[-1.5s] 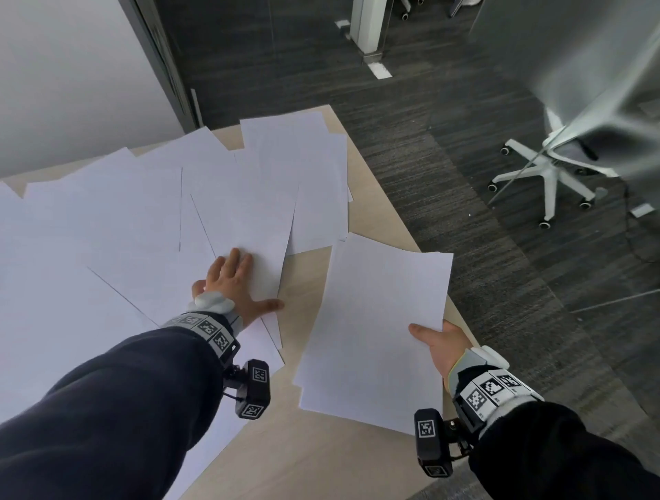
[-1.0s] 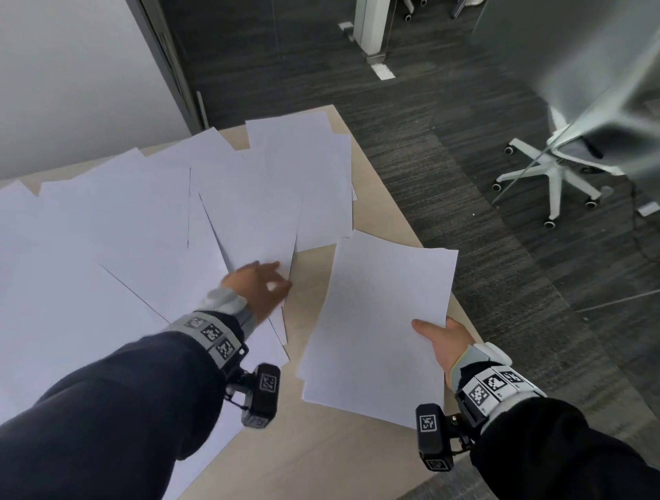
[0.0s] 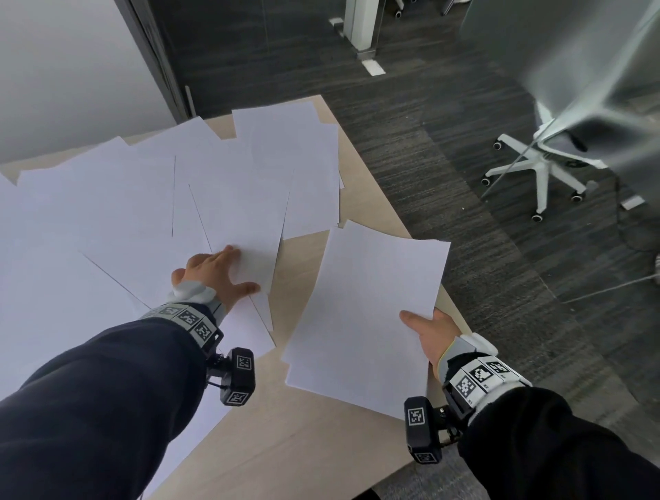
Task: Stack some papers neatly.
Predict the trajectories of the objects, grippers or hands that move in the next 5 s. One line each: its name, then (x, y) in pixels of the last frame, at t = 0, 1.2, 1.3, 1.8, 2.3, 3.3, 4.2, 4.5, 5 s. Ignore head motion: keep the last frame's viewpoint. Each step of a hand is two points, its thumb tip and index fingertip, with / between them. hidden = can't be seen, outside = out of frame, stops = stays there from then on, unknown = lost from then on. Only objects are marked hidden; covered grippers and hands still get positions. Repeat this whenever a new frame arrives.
thick stack of white paper: (366, 316) (376, 310) (376, 301) (373, 245) (372, 265) (314, 296) (294, 291) stops
white paper sheet: (237, 216) (375, 302) hidden hidden hidden hidden hidden hidden hidden
white paper sheet: hidden (163, 260) (163, 260) (163, 260) (163, 260) (163, 260) (151, 277) (159, 265) (212, 287)
left hand: (257, 281)/(237, 248) (361, 334)/(353, 287) (335, 301)/(300, 253) (305, 267)/(311, 248) (319, 305)/(315, 285) (224, 290)/(220, 291) (197, 288)/(190, 281) (231, 307)/(198, 260) (258, 353)/(251, 295)
right hand: (400, 313)/(400, 308) (402, 311)/(400, 305) (404, 306)/(400, 300) (399, 278)/(409, 253) (384, 297)/(386, 277) (345, 309)/(343, 309) (323, 301)/(319, 292) (316, 304)/(314, 295) (314, 287)/(315, 289)

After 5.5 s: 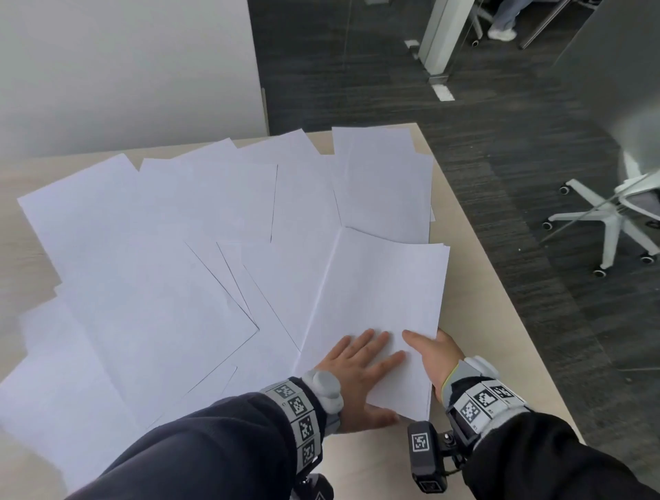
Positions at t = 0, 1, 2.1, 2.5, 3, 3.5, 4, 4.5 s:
thick stack of white paper: (376, 318) (365, 308) (354, 304) (351, 298) (351, 296) (353, 311) (361, 337) (358, 287)
white paper sheet: (157, 324) (150, 320) (351, 301) hidden hidden hidden hidden hidden
white paper sheet: (206, 201) (206, 201) (206, 201) (206, 201) (219, 200) (335, 256) (353, 332) (349, 292)
left hand: (397, 414)/(402, 350) (213, 322)/(193, 304) (308, 275)/(300, 253) (270, 225)/(219, 201) (260, 226)/(236, 210) (296, 304)/(315, 290) (313, 359)/(333, 369) (314, 285)/(303, 262)
right hand: (403, 329)/(401, 327) (387, 320)/(386, 318) (382, 316)/(378, 312) (385, 311)/(380, 304) (385, 309)/(381, 303) (386, 317)/(385, 306) (390, 337)/(388, 337) (391, 331)/(386, 321)

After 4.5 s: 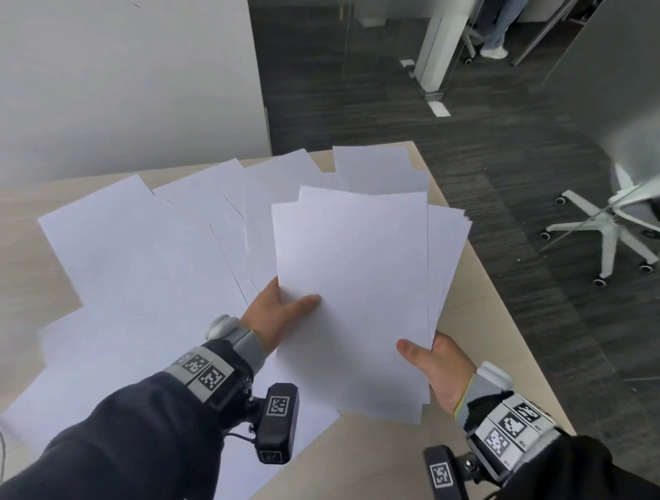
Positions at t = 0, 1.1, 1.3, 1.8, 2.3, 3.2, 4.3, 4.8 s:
thick stack of white paper: (361, 299) (372, 299) (379, 317) (472, 320) (486, 309) stops
white paper sheet: (390, 182) (390, 182) (390, 182) (390, 182) (390, 182) (433, 218) (418, 222) (426, 205)
left hand: (320, 298)/(309, 276) (320, 328)/(319, 318) (347, 332)/(344, 319) (434, 329)/(433, 321) (416, 263)/(394, 241) (436, 271)/(427, 273) (430, 281)/(416, 250) (431, 258)/(426, 263)
right hand: (393, 341)/(388, 331) (392, 354)/(391, 348) (408, 349)/(407, 340) (495, 364)/(492, 348) (513, 340)/(510, 325) stops

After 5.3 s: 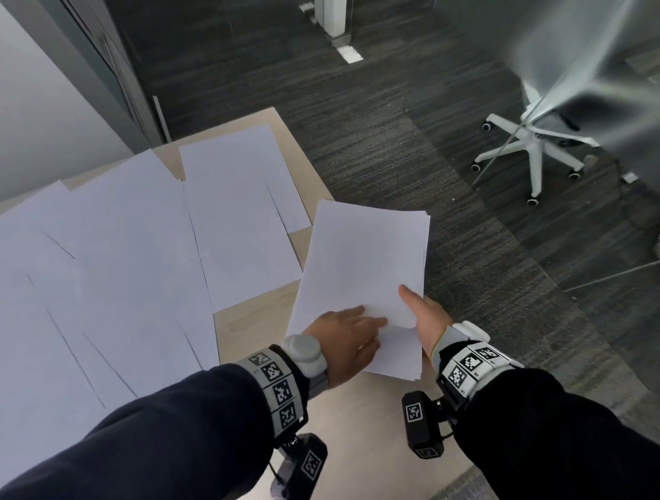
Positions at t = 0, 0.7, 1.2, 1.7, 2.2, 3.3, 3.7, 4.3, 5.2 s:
thick stack of white paper: (361, 288) (361, 287) (360, 288) (359, 287) (359, 287) (360, 289) (364, 292) (339, 282) (336, 332)
white paper sheet: (239, 242) (232, 234) (281, 231) (354, 284) hidden hidden hidden hidden hidden
white paper sheet: (242, 177) (242, 177) (242, 177) (242, 177) (242, 177) (318, 233) (362, 295) hidden hidden
left hand: (375, 337)/(381, 320) (279, 275)/(240, 244) (313, 269)/(296, 254) (398, 358)/(380, 309) (319, 268)/(311, 246) (316, 282)/(294, 258) (356, 365)/(341, 323) (270, 311)/(275, 297) (278, 356)/(287, 352)
right hand: (397, 280)/(396, 293) (394, 309)/(391, 296) (393, 310)/(389, 296) (403, 280)/(394, 296) (390, 305)/(389, 297) (391, 302)/(391, 295) (401, 301)/(403, 300) (381, 339)/(375, 333) (374, 354)/(364, 342)

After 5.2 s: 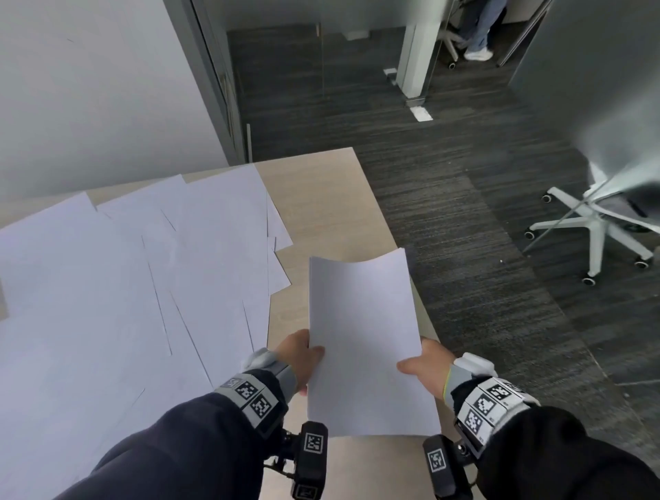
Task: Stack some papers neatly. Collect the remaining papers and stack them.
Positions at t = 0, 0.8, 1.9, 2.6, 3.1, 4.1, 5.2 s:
thick stack of white paper: (367, 345) (357, 329) stops
thin stack of white paper: hidden (32, 428) outside outside outside (172, 373) (143, 427)
left hand: (317, 347)/(324, 347) (175, 389)/(174, 387) outside/(3, 444) outside outside/(25, 416) (100, 403)/(94, 391) (114, 418)/(103, 420)
right hand: (401, 369)/(394, 356) (379, 347)/(387, 342) (82, 389)/(121, 327) (62, 393)/(91, 356) (88, 447)/(102, 410) (243, 380)/(234, 372) (221, 416)/(209, 412)

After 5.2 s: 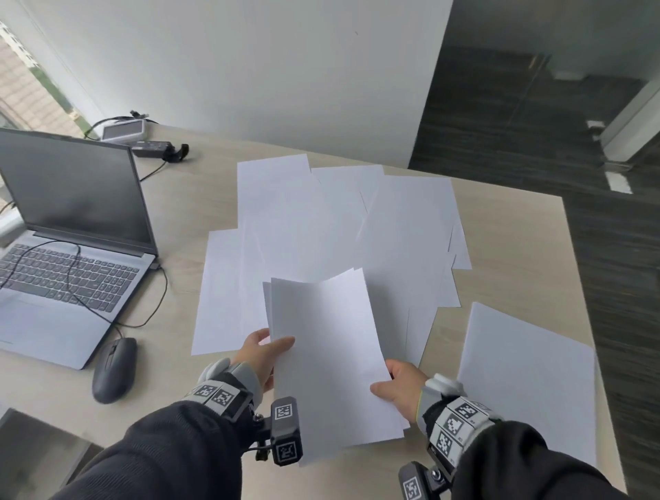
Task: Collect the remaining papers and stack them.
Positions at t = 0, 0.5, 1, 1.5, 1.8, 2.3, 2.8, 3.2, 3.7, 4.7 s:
thin stack of white paper: (330, 363) (373, 329) (412, 313) (457, 277) (517, 298) (512, 304) (477, 300) (463, 317) (447, 321) (443, 298)
white paper sheet: (404, 235) (404, 235) (404, 235) (404, 235) (404, 235) (405, 231) (444, 267) (456, 315) (436, 320) hidden
left hand: (294, 340)/(280, 336) (339, 326)/(336, 315) (380, 331)/(372, 304) (417, 278)/(404, 283) (410, 274)/(391, 252) (415, 287)/(396, 249) (438, 295)/(418, 276) (453, 388)/(443, 350) (409, 349)/(396, 306) (356, 267)/(323, 238)
right hand: (374, 390)/(367, 380) (412, 354)/(423, 342) (447, 351)/(444, 339) (483, 333)/(479, 326) (522, 349)/(523, 341) (519, 355)/(521, 345) (502, 352)/(499, 334) (483, 343)/(476, 351) (464, 362)/(463, 364) (467, 340)/(462, 331)

